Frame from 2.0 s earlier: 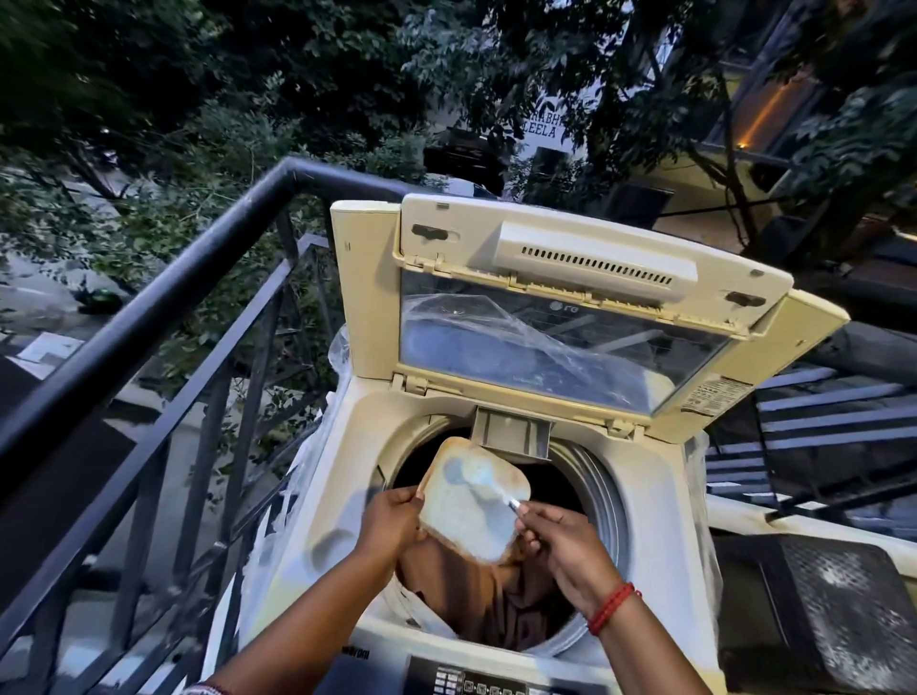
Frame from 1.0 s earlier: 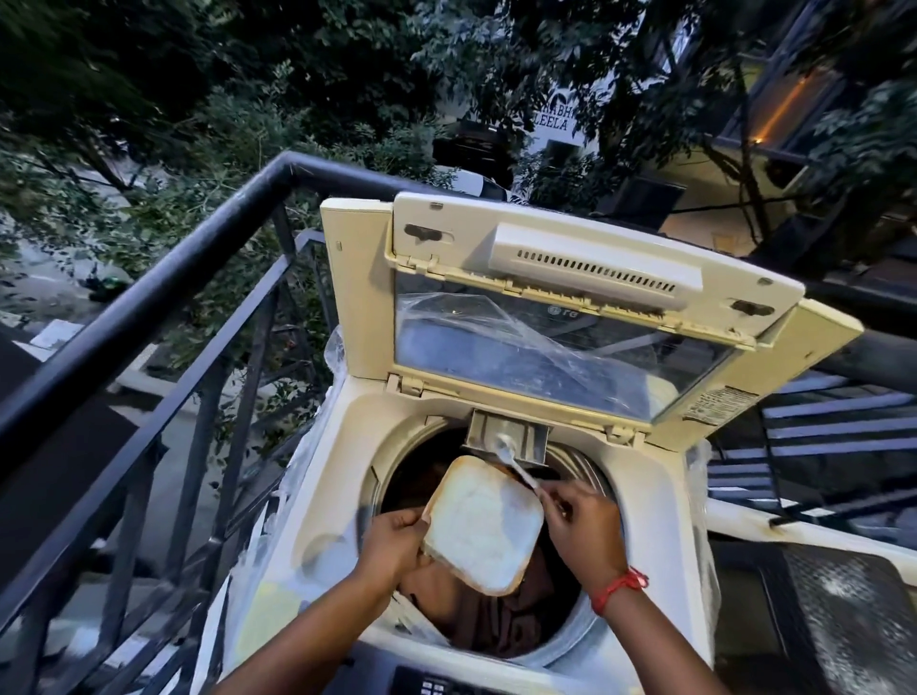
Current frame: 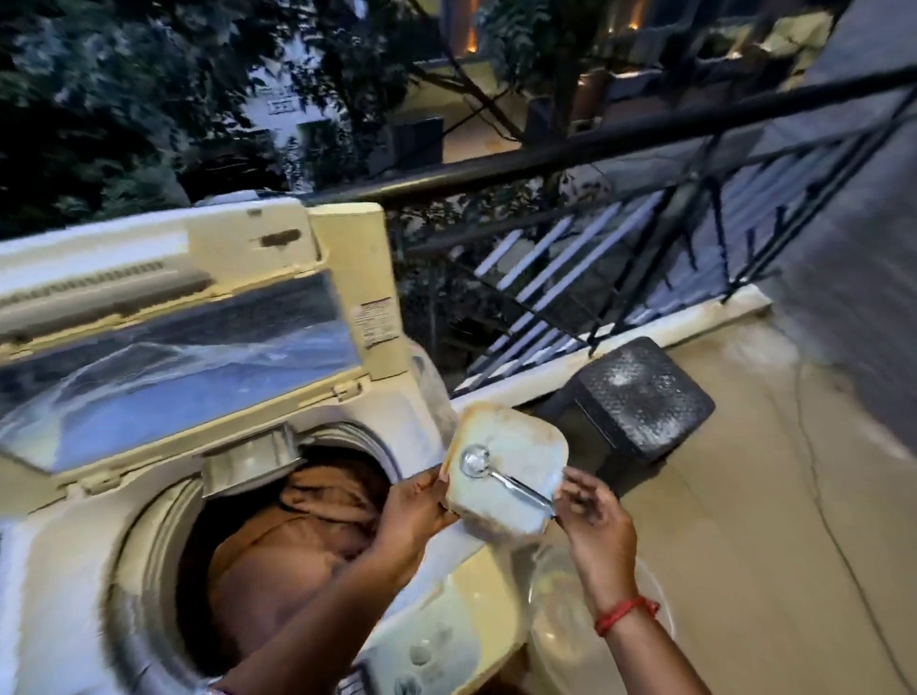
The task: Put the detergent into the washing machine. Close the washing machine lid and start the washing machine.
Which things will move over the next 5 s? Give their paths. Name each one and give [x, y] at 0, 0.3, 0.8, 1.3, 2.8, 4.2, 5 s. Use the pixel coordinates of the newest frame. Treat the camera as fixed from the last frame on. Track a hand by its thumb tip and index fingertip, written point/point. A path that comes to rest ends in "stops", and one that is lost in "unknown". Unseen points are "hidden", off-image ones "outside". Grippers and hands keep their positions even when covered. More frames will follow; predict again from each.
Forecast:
square plastic detergent container: [504, 470] [605, 451] [661, 428] [647, 418] [646, 410] stops
metal spoon: [502, 479] [598, 460] [657, 436] [642, 423] [643, 414] stops
grey detergent drawer: [251, 461] [251, 461] [251, 461] [251, 461] [251, 461] [242, 449] [216, 463]
left hand: [450, 478]/[463, 475] [553, 445]/[562, 444] [623, 417]/[625, 420] [615, 410]/[605, 408] [548, 376]/[547, 359] [237, 522]/[246, 480] [133, 407]/[146, 371]
right hand: [554, 495]/[563, 474] [642, 492]/[648, 484] [678, 463]/[689, 461] [659, 444]/[669, 442] [578, 399]/[571, 376] [246, 485]/[237, 430] [147, 389]/[123, 389]

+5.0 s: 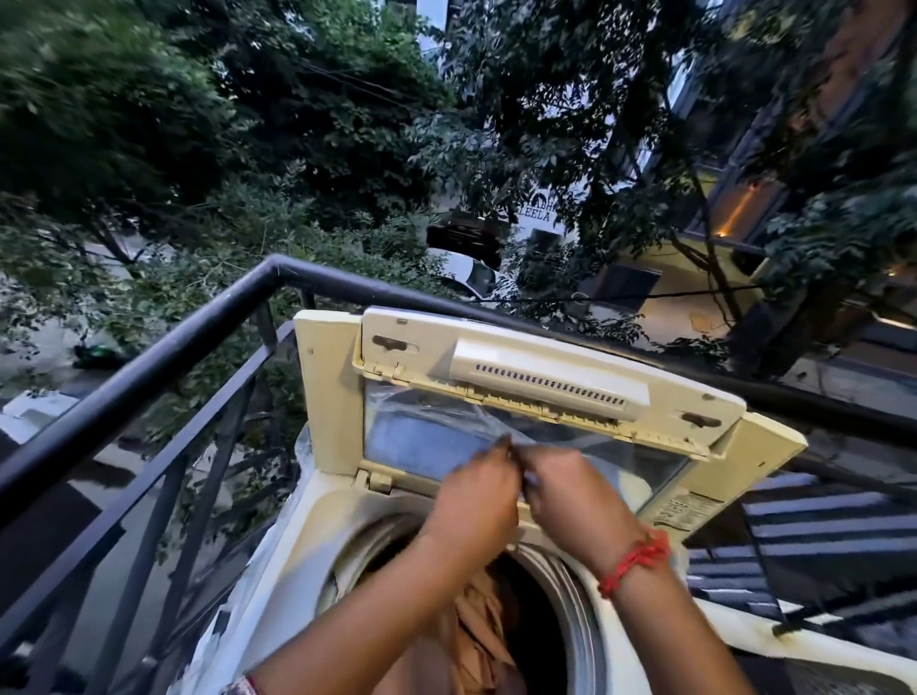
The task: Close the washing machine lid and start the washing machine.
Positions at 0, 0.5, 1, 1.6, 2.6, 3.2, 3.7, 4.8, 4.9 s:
folding washing machine lid with window: [530, 418] [521, 426] [520, 483] [486, 609] [465, 616] stops
left hand: [501, 481]/[513, 451] [527, 361]/[534, 316] [493, 461]/[514, 441] outside outside outside outside outside outside
right hand: [525, 476]/[502, 462] [620, 395]/[608, 365] [619, 495]/[614, 489] outside outside outside outside outside outside

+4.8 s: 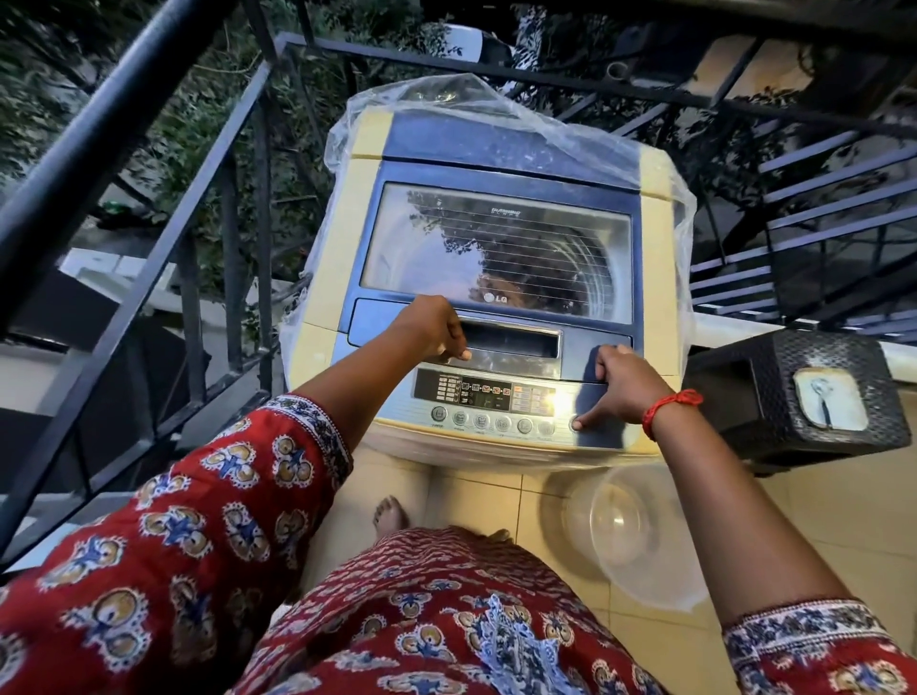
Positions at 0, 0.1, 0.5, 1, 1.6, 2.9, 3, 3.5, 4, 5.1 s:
left hand: [469, 359]/[463, 350] [467, 357]/[461, 348] [466, 358]/[461, 345] [462, 308]/[486, 346] [469, 316]/[484, 350] [466, 326]/[486, 350] [465, 326]/[487, 348] [464, 327]/[482, 351] stops
right hand: [571, 431]/[599, 382] [570, 429]/[598, 380] [561, 419]/[586, 383] [519, 329]/[490, 358] stops

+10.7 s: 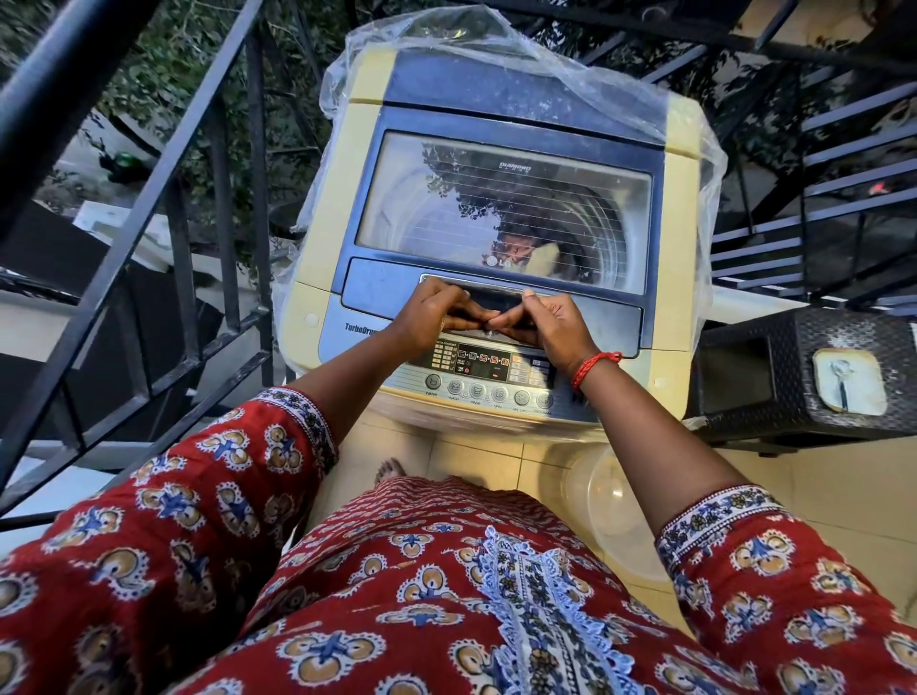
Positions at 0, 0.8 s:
right hand: [521, 291]/[493, 321] [517, 272]/[495, 314]

